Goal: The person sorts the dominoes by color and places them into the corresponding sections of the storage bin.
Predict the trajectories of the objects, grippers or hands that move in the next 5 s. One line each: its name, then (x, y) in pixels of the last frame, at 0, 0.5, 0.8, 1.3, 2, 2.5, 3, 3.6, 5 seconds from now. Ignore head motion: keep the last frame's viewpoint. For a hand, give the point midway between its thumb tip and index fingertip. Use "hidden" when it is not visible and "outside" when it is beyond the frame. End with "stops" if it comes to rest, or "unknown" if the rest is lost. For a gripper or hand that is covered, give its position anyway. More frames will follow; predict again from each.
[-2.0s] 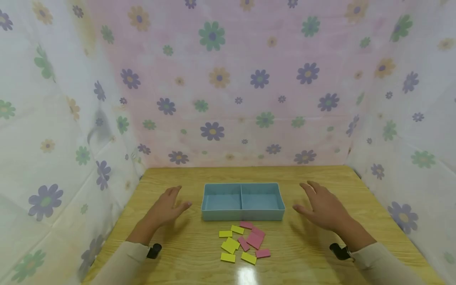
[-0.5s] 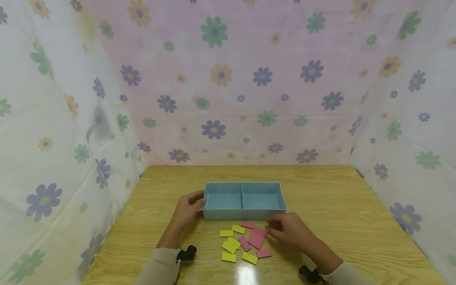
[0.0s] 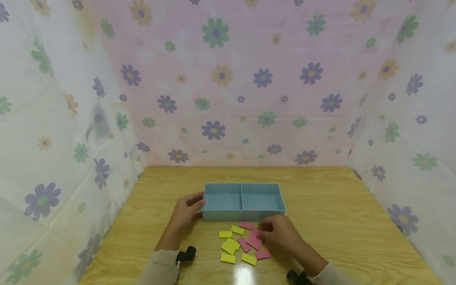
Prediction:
pink domino: (258, 233) (253, 232) (256, 233) (256, 233) (249, 220) (238, 205) (231, 197) (222, 192) (212, 196)
right hand: (262, 232) (258, 234) (259, 235) (260, 235) (252, 218) (242, 202) (235, 194) (226, 189) (216, 195)

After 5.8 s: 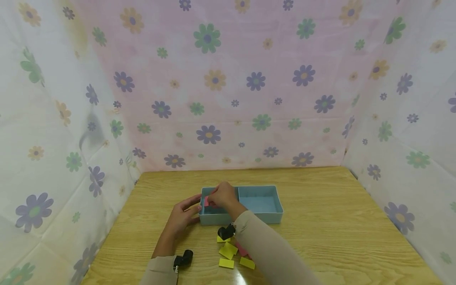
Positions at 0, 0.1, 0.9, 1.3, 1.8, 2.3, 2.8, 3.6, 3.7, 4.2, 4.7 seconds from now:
right hand: (212, 200) (212, 200) (214, 196) (213, 193) (211, 195) (216, 190) (228, 192) (248, 207) (251, 211) (257, 224) (260, 234)

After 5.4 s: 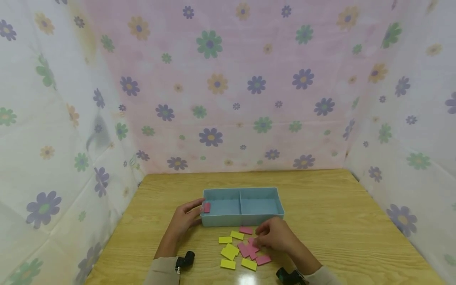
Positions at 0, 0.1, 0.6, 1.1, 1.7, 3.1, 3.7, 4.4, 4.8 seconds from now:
pink domino: (254, 244) (253, 244) (252, 243) (251, 241) (251, 242) (247, 229) (241, 215) (235, 198) (232, 194)
right hand: (259, 240) (258, 241) (255, 243) (255, 244) (255, 244) (252, 228) (246, 213) (241, 196) (237, 191)

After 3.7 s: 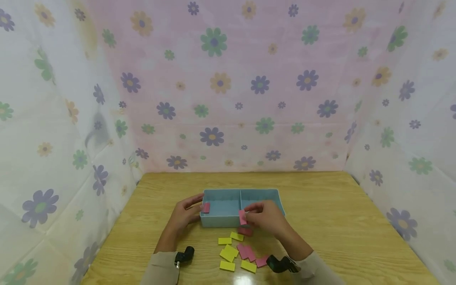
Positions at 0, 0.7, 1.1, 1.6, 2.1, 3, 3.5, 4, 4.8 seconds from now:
pink domino: (242, 217) (236, 199) (233, 195) (229, 193) (225, 195) (216, 200) (215, 203) (213, 204) (214, 209)
right hand: (247, 214) (242, 197) (238, 192) (235, 190) (230, 193) (221, 199) stops

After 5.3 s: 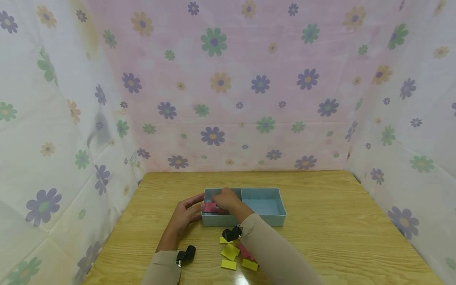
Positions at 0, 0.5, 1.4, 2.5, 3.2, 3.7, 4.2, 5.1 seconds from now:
right hand: (218, 201) (217, 204) (225, 197) (252, 229) (256, 249) (258, 248) (257, 246) (256, 249)

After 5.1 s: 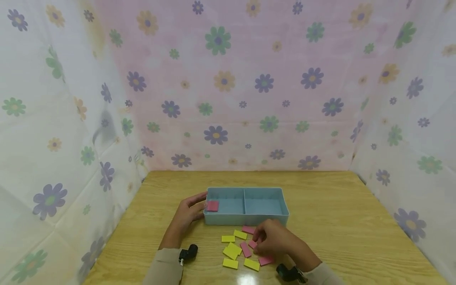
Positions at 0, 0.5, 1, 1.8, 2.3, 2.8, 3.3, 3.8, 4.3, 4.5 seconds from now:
pink domino: (254, 245) (254, 245) (255, 244) (255, 243) (252, 237) (251, 222) (248, 209) (240, 200) (235, 191) (232, 190)
right hand: (258, 249) (259, 248) (260, 248) (259, 244) (257, 237) (255, 220) (253, 207) (245, 198) (240, 188) (237, 187)

